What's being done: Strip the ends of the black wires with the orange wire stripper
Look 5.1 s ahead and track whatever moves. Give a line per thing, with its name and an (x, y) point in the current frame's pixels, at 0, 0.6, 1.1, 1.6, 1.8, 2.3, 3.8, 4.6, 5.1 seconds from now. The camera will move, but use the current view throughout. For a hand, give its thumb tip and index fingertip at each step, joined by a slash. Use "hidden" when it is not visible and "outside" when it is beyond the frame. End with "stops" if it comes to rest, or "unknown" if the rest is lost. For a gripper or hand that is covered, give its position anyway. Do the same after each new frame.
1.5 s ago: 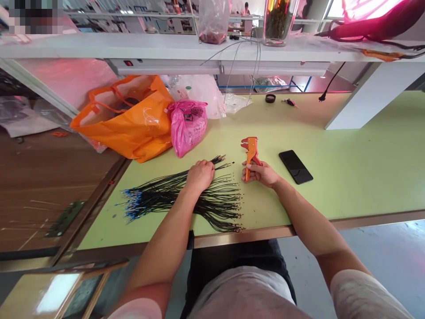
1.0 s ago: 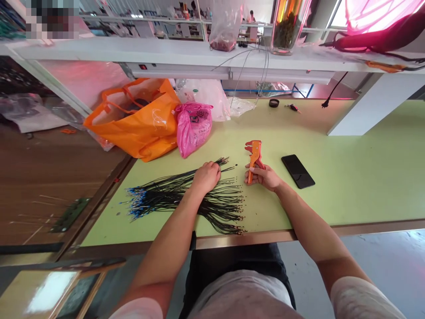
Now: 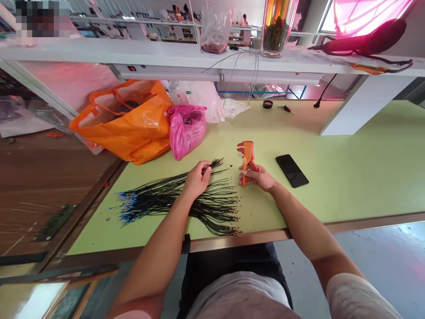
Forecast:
orange wire stripper: (248, 158) (243, 163) (243, 162) (239, 170) (237, 172) (234, 173) (234, 172) (248, 157) (252, 155)
left hand: (210, 169)/(212, 165) (213, 170)/(214, 169) (212, 168)/(210, 164) (214, 168)/(215, 170) (214, 168)/(214, 171) (215, 169)/(215, 170) (214, 169)/(215, 171) (216, 172)/(219, 172) (219, 179)/(225, 178)
right hand: (242, 173)/(242, 170) (239, 180)/(238, 176) (241, 182)/(237, 177) (240, 189)/(235, 184) (239, 191)/(234, 186) (236, 192)/(232, 189) (232, 188)/(237, 191) (246, 171)/(241, 169) (245, 168)/(244, 166)

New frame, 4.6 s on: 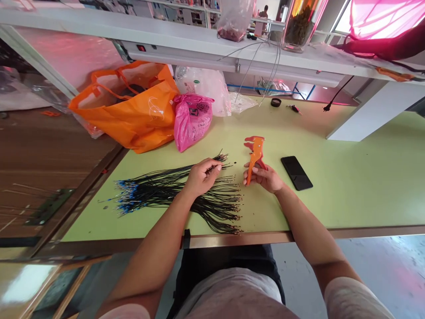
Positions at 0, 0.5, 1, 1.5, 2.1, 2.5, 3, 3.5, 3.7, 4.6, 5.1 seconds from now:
orange wire stripper: (256, 155) (258, 154) (256, 156) (255, 156) (245, 168) (241, 172) (242, 170) (240, 172) (240, 173) (240, 171) (243, 169)
black wire with blue tip: hidden hidden (218, 176) (218, 172) (213, 168) stops
left hand: (221, 168)/(224, 168) (223, 175)/(229, 174) (224, 177)/(226, 175) (226, 174)/(227, 172) (222, 167)/(223, 167) stops
right hand: (253, 169)/(247, 167) (251, 167)/(249, 164) (249, 169)/(248, 165) (248, 171)/(246, 167) (246, 187)/(241, 183) (243, 191)/(238, 188) (243, 190)/(238, 186) (241, 190)/(237, 188) (240, 188)/(237, 188) (239, 184)/(238, 187) (238, 179)/(248, 186)

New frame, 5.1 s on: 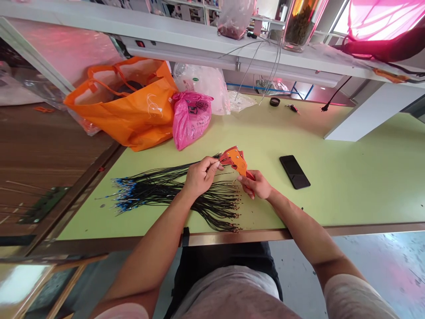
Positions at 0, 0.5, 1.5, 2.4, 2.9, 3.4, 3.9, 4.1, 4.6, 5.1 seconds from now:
orange wire stripper: (242, 167) (262, 151) (257, 155) (251, 157) (253, 157) (256, 155) (261, 151) (260, 151) (248, 163) (248, 165)
black wire with blue tip: (210, 166) (215, 175) hidden hidden hidden hidden hidden hidden hidden hidden
left hand: (219, 164)/(219, 167) (221, 173)/(221, 176) (215, 169)/(216, 166) (227, 184)/(226, 187) (231, 182)/(231, 181) (214, 168)/(214, 170) (213, 170)/(213, 173) (213, 170)/(213, 173) (212, 170)/(213, 171) (209, 169)/(212, 170)
right hand: (236, 178)/(246, 185) (256, 163)/(250, 162) (249, 168)/(245, 165) (245, 172)/(243, 168) (245, 170)/(244, 166) (247, 169)/(246, 165) (250, 165)/(252, 161) (255, 165)/(256, 160) (256, 170)/(260, 160) (252, 171)/(259, 162)

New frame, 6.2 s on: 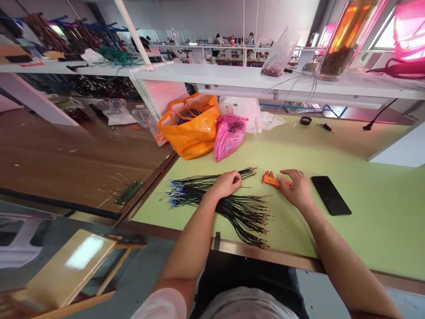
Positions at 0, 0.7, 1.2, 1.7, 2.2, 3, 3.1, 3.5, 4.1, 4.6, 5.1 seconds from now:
black wire with blue tip: (237, 180) (239, 177) (239, 177) (238, 176) (242, 177) (241, 177) (242, 176) (241, 176) (244, 178) stops
right hand: (277, 177)/(278, 173) (250, 185)/(251, 189) (253, 183)/(252, 186) (248, 179)/(252, 174) (249, 175)/(250, 178) (247, 175)/(249, 177) (249, 174)/(250, 177) (253, 173)/(253, 175) (254, 173)/(255, 175) (252, 176)/(254, 177) (262, 169)/(264, 171)

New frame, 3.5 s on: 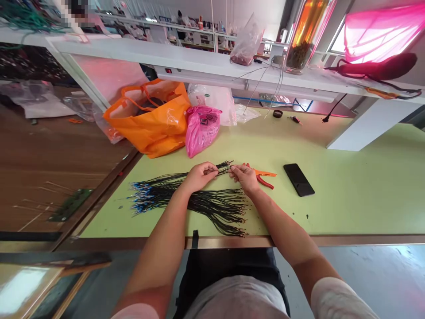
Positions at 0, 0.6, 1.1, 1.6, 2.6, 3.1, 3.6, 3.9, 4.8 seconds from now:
orange wire stripper: (258, 175) (258, 175) (258, 175) (258, 175) (263, 163) (245, 169) (252, 165) (244, 170) (236, 176)
black wire with blue tip: (217, 171) (220, 172) (220, 173) (223, 172) (214, 171) (212, 167) stops
right hand: (229, 166)/(229, 169) (229, 166)/(231, 168) (228, 169)/(230, 171) (238, 162)/(240, 164) (270, 178)/(262, 175) (243, 189)/(240, 178) (250, 179)/(248, 175) (246, 183)/(240, 183) (236, 195)/(233, 189)

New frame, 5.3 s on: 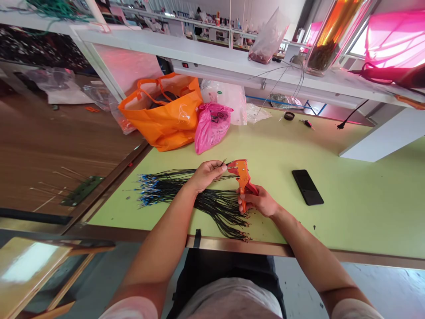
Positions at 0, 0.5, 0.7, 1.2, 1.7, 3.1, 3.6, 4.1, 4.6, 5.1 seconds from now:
orange wire stripper: (244, 180) (244, 180) (244, 180) (245, 178) (254, 172) (231, 203) (259, 169) (240, 164) (249, 162) (246, 172)
black wire with blue tip: (221, 166) (221, 166) (220, 166) (220, 165) (221, 164) (224, 171) (226, 172) (227, 172) (228, 172) (215, 162)
left hand: (230, 168)/(225, 171) (229, 168)/(226, 172) (229, 167)/(226, 171) (229, 166)/(224, 171) (227, 164)/(227, 165) (234, 173)/(231, 174) (234, 171)/(231, 173) (237, 173)/(233, 176) (236, 174)/(231, 175) (224, 162)/(219, 165)
right hand: (239, 197)/(239, 194) (238, 195)/(240, 195) (238, 194)/(243, 198) (236, 192)/(245, 199) (250, 186)/(246, 184) (243, 203)/(237, 197) (253, 183)/(254, 182) (234, 177)/(236, 172) (240, 174)/(243, 173) (241, 189)/(242, 188)

